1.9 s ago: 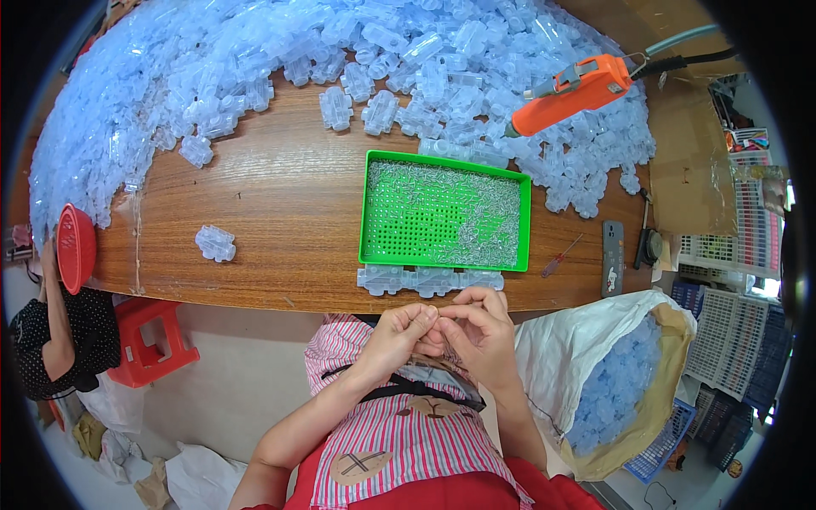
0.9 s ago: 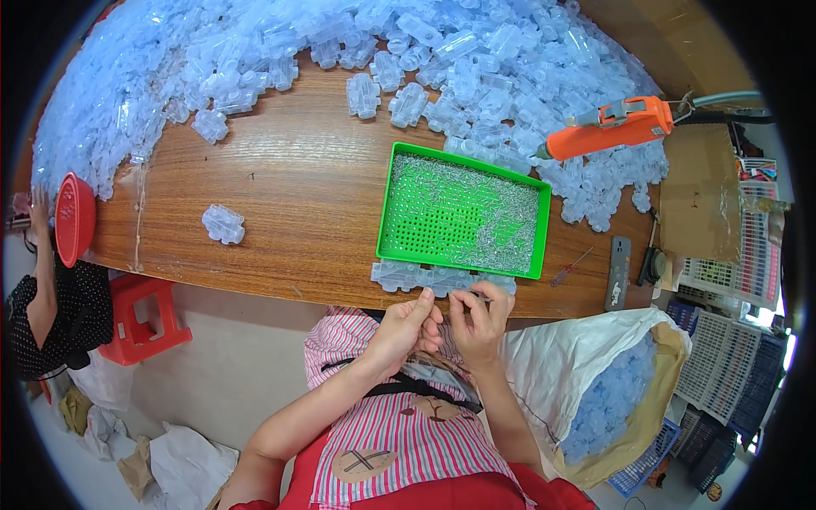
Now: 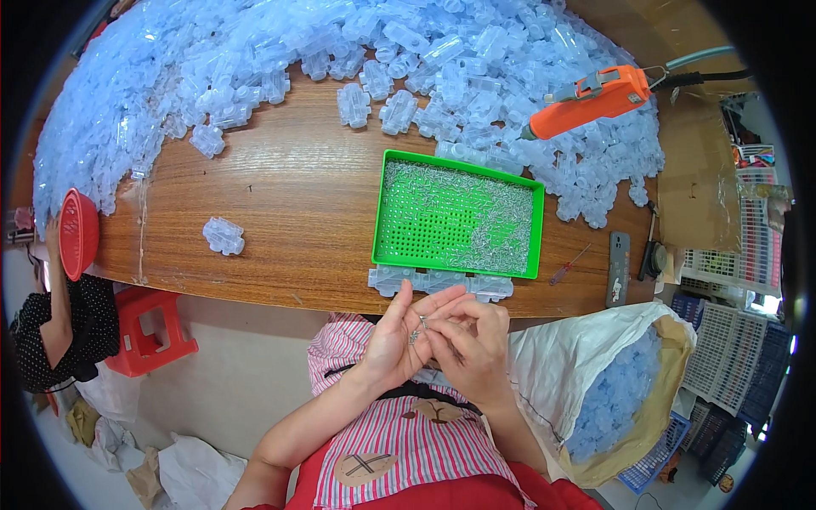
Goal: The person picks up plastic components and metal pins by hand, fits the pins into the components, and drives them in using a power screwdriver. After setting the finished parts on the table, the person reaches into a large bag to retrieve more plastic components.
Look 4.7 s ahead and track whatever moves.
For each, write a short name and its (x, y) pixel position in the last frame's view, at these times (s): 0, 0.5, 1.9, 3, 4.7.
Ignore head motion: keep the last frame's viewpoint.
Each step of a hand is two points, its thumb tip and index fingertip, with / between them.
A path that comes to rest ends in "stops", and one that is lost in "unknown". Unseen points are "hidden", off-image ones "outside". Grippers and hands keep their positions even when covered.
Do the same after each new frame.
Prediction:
handful of small metal pins: (417, 331) hidden hidden (402, 336) (386, 333)
left hand: (404, 282)/(460, 289) (421, 296)/(451, 302) (399, 298)/(416, 311) (389, 285)/(447, 291) (369, 281)/(424, 299)
right hand: (435, 334)/(438, 322) (438, 328)/(444, 320) (439, 291)/(441, 284) (418, 337)/(418, 325) (435, 303)/(435, 290)

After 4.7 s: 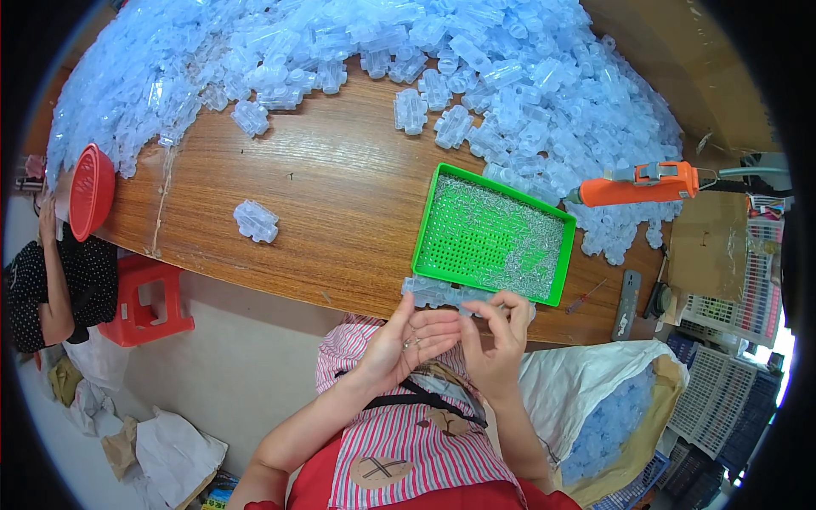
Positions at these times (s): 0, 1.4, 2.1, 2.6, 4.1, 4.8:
handful of small metal pins: (412, 343) hidden (383, 343) (409, 343) hidden hidden
left hand: (403, 290)/(451, 314) (400, 302)/(423, 321) (383, 295)/(422, 314) (392, 288)/(455, 300) (505, 193)/(510, 190) (488, 224)/(522, 209)
right hand: (466, 320)/(470, 308) (437, 315)/(438, 304) (449, 315)/(456, 307) (425, 334)/(430, 323) (423, 301)/(428, 292) (414, 298)/(418, 288)

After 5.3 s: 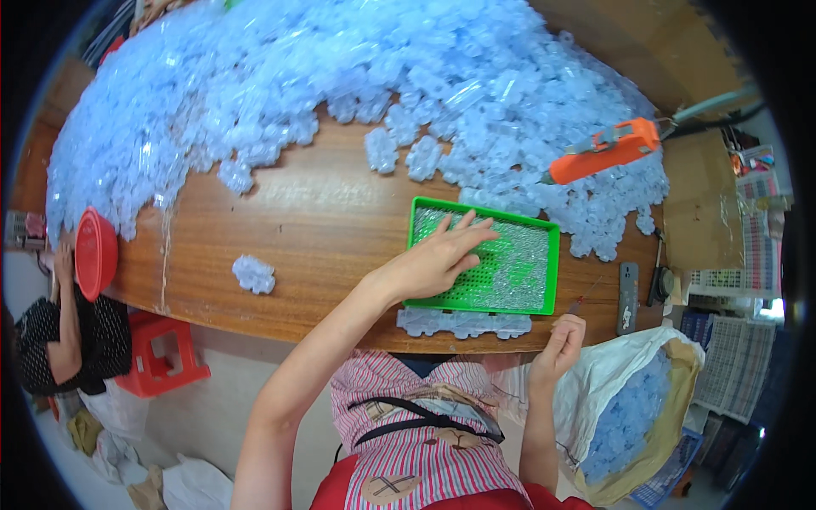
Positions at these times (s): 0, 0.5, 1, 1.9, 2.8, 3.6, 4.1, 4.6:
left hand: (462, 256)/(494, 232) (448, 188)/(490, 193) (461, 212)/(465, 170) (346, 340)/(337, 281) (358, 341)/(351, 286) (365, 342)/(355, 294) unknown
right hand: (561, 324)/(554, 329) (567, 311)/(562, 315) (558, 307)/(555, 313) (559, 316)/(552, 325) (565, 309)/(558, 324) (609, 310)/(601, 318) outside/(503, 481) outside

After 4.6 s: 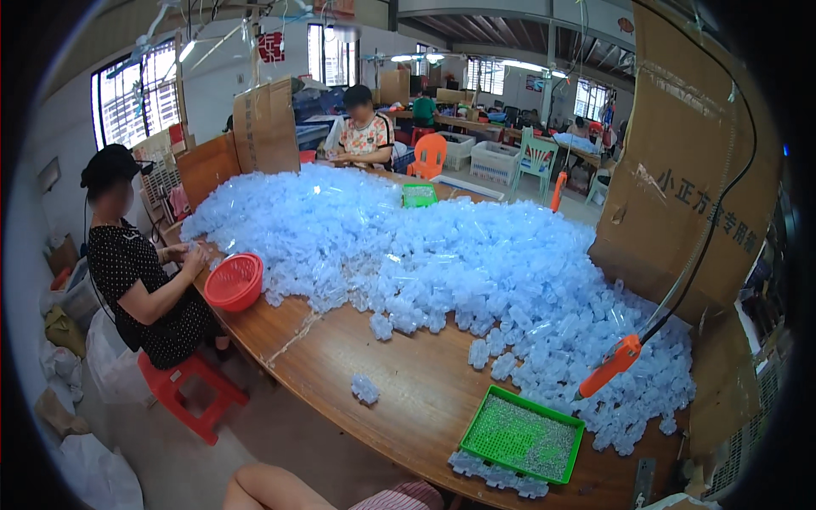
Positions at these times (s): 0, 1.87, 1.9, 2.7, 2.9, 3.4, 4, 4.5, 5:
orange power screwdriver: (609, 367) (609, 367) (609, 367) (612, 366) (601, 379) (583, 442) (544, 469) (529, 480) (560, 470)
translucent blue plastic component: (467, 464) outside outside outside outside outside stops
left hand: outside outside/(448, 495) outside/(449, 498) outside outside stops

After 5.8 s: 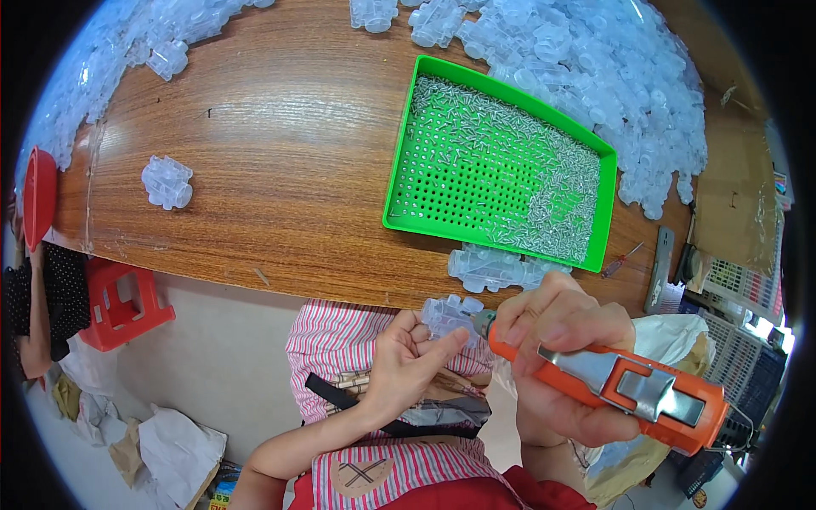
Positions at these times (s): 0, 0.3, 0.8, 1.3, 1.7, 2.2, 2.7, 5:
orange power screwdriver: (602, 380) (593, 398) (660, 392) (613, 395) (598, 387) (582, 390) (689, 343) (687, 337)
translucent blue plastic component: (453, 323) (455, 323) (447, 324) (436, 327) (436, 329) (440, 324) (300, 206) (300, 189)
left hand: (456, 337)/(446, 318) (462, 339)/(451, 324) (447, 334)/(445, 313) (446, 335)/(429, 323) (448, 336)/(429, 325) (454, 332)/(440, 320) (318, 222)/(285, 196) (453, 279)/(477, 250)
right hand: (618, 480)/(553, 355) (594, 483)/(536, 355) (694, 474)/(650, 363) (630, 480)/(579, 351) (606, 487)/(548, 355) (543, 470)/(520, 337) (730, 389)/(691, 302) (701, 376)/(671, 297)

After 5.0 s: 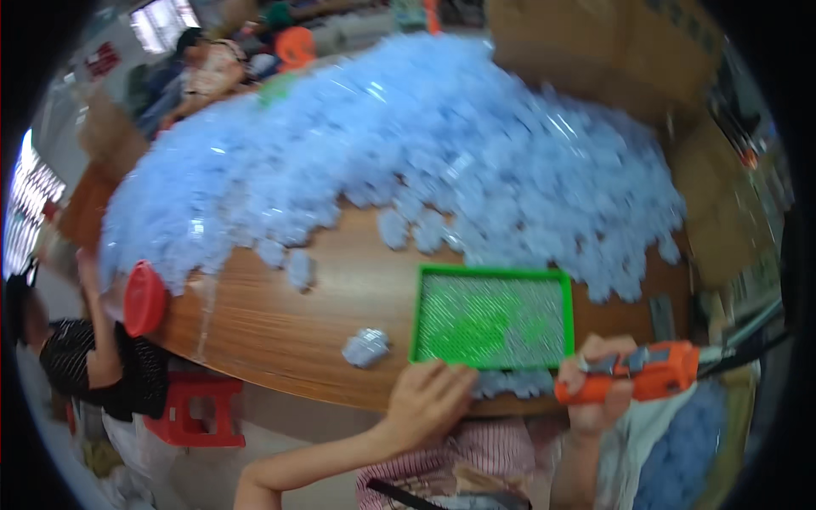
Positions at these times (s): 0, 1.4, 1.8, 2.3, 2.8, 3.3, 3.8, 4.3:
orange power screwdriver: (627, 374) (580, 405) (551, 417) (527, 423) (515, 418) (563, 405) (530, 421) (521, 425)
translucent blue plastic component: (491, 384) (442, 447) (469, 437) (475, 434) (479, 431) (466, 438) (472, 430) (475, 429)
left hand: (461, 395)/(468, 373) (464, 460)/(447, 434) (473, 436)/(474, 432) (477, 435)/(473, 437) (479, 433)/(473, 435) (466, 437)/(471, 429) (472, 437)/(462, 428) (478, 435)/(462, 429)
right hand: (621, 391)/(594, 354) (559, 411)/(548, 390) (510, 424)/(517, 402) (512, 455)/(496, 412) (509, 456)/(481, 406) (599, 452)/(541, 389) (547, 477)/(504, 410) (520, 473)/(487, 415)

